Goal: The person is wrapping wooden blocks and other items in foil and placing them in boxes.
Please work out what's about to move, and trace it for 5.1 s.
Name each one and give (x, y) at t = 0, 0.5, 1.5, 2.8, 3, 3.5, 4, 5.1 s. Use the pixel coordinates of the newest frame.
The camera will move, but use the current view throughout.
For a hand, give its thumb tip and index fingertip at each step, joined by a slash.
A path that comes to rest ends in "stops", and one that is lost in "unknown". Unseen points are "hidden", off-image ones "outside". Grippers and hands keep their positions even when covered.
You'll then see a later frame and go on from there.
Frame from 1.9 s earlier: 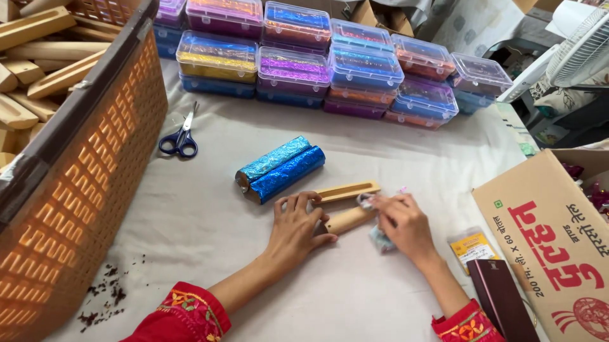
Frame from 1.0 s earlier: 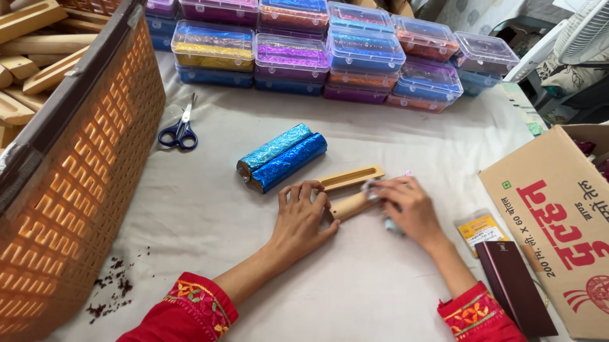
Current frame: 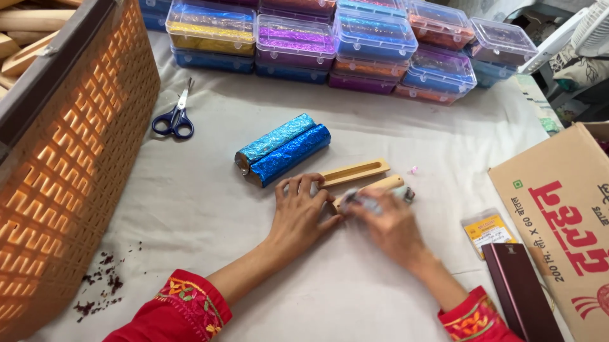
floral wiping cloth: (376, 199) (371, 199) (374, 199) (374, 187) (374, 199) (397, 186) (399, 191) (378, 190)
right hand: (365, 216)/(349, 204) (364, 215)/(348, 204) (368, 215)/(359, 200) (383, 203)/(372, 185) (359, 221)/(343, 198) (395, 200)/(381, 185) (406, 195)/(398, 180) (394, 208)/(385, 178)

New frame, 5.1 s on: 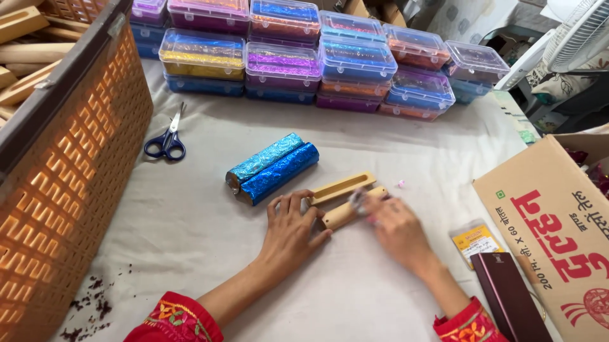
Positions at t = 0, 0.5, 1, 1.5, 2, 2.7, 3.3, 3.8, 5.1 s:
floral wiping cloth: (365, 202) (389, 190) (382, 196) (381, 196) (378, 191) (372, 197) (371, 201) (368, 203) (384, 208)
left hand: (328, 235)/(319, 216) (329, 234)/(319, 218) (325, 228)/(324, 208) (323, 220)/(330, 216) (328, 231)/(327, 222) (327, 235)/(326, 212) (327, 232)/(324, 207) (326, 231)/(316, 195) (326, 232)/(324, 206)
right hand: (382, 220)/(371, 191) (396, 213)/(384, 193) (388, 213)/(377, 189) (388, 212)/(375, 195) (386, 217)/(362, 192) (363, 226)/(352, 212) (350, 232)/(340, 215) (346, 238)/(328, 215) (352, 232)/(342, 211)

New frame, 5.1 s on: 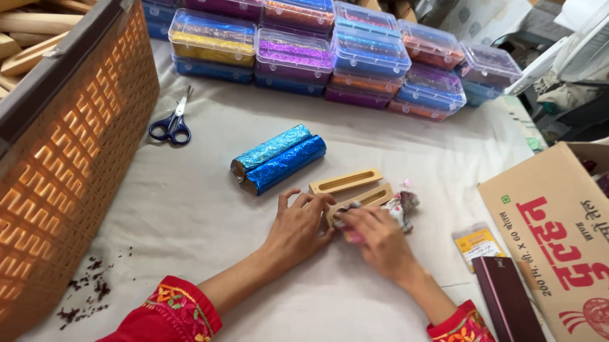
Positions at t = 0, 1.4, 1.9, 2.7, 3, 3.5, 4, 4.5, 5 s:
floral wiping cloth: (390, 209) (382, 210) (383, 205) (377, 197) (371, 206) (370, 208) (380, 211) (378, 211) (368, 206)
right hand: (356, 231)/(348, 210) (362, 234)/(342, 209) (356, 226)/(351, 201) (366, 220)/(351, 199) (363, 217)/(355, 200) (364, 228)/(352, 215) (356, 234)/(349, 219) (351, 235)/(337, 213) (360, 232)/(341, 211)

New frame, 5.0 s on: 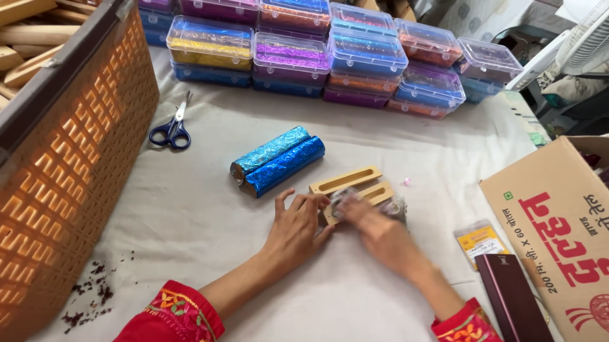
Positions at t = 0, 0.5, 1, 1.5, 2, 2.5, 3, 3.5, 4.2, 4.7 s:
floral wiping cloth: (367, 205) (389, 203) (380, 223) (381, 213) (376, 213) (375, 219) (371, 220) (368, 215) (377, 208) (381, 202)
left hand: (330, 227)/(324, 199) (327, 228)/(324, 206) (317, 225)/(329, 210) (328, 227)/(328, 202) (330, 228)/(327, 199) (331, 231)/(323, 206) (331, 232)/(323, 208) (330, 231)/(323, 207) (323, 230)/(327, 213) (335, 238)/(336, 214)
right hand: (360, 232)/(340, 211) (386, 210)/(372, 186) (355, 237)/(345, 222) (356, 229)/(343, 206) (359, 234)/(344, 216) (349, 240)/(334, 221) (350, 242)/(333, 218) (354, 233)/(339, 218) (384, 214)/(371, 197) (394, 208)/(383, 196)

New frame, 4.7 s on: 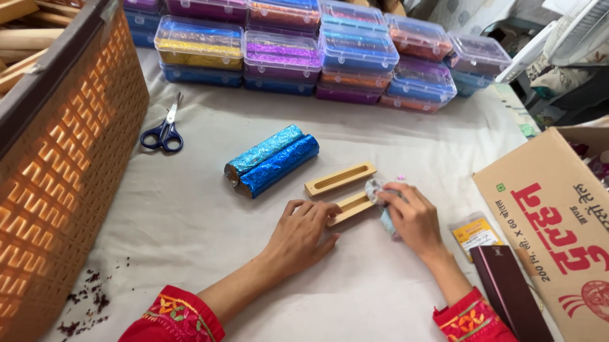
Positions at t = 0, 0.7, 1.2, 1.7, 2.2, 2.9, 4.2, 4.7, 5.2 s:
floral wiping cloth: (381, 199) (373, 212) (370, 208) (373, 206) (377, 201) (386, 188) (375, 209) (379, 206) (378, 199)
left hand: (335, 237)/(336, 213) (337, 234)/(330, 208) (333, 231)/(326, 194) (334, 230)/(325, 196) (331, 232)/(325, 199) (334, 225)/(325, 200) (330, 227)/(325, 205) (327, 219)/(325, 207) (337, 241)/(333, 215)
right hand: (393, 204)/(382, 193) (355, 231)/(345, 220) (358, 230)/(334, 210) (357, 227)/(341, 218) (371, 214)/(359, 208) (389, 209)/(374, 188) (353, 236)/(331, 221) (359, 235)/(343, 220) (369, 223)/(357, 212)

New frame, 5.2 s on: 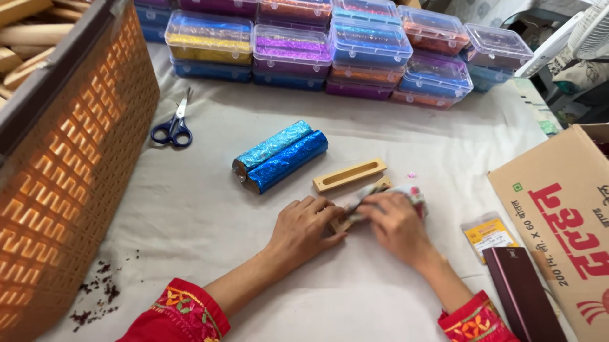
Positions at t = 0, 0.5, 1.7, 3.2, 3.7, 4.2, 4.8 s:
floral wiping cloth: (385, 198) (391, 197) (396, 197) (387, 212) (388, 207) (389, 211) (402, 202)
slotted wooden block: (360, 205) (358, 210) (356, 206) (418, 167) stops
slotted wooden block: (350, 175) (350, 175) (350, 175) (366, 201) (365, 203) (364, 206) (352, 210)
left hand: (343, 238)/(339, 212) (336, 230)/(335, 200) (338, 220)/(329, 202) (342, 232)/(339, 181) (341, 226)/(336, 184) (341, 233)/(347, 198) (338, 231)/(342, 195)
right hand: (375, 221)/(363, 210) (378, 216)/(368, 208) (383, 210)/(379, 191) (363, 228)/(346, 212) (356, 235)/(341, 217) (355, 232)/(342, 220) (382, 210)/(368, 204)

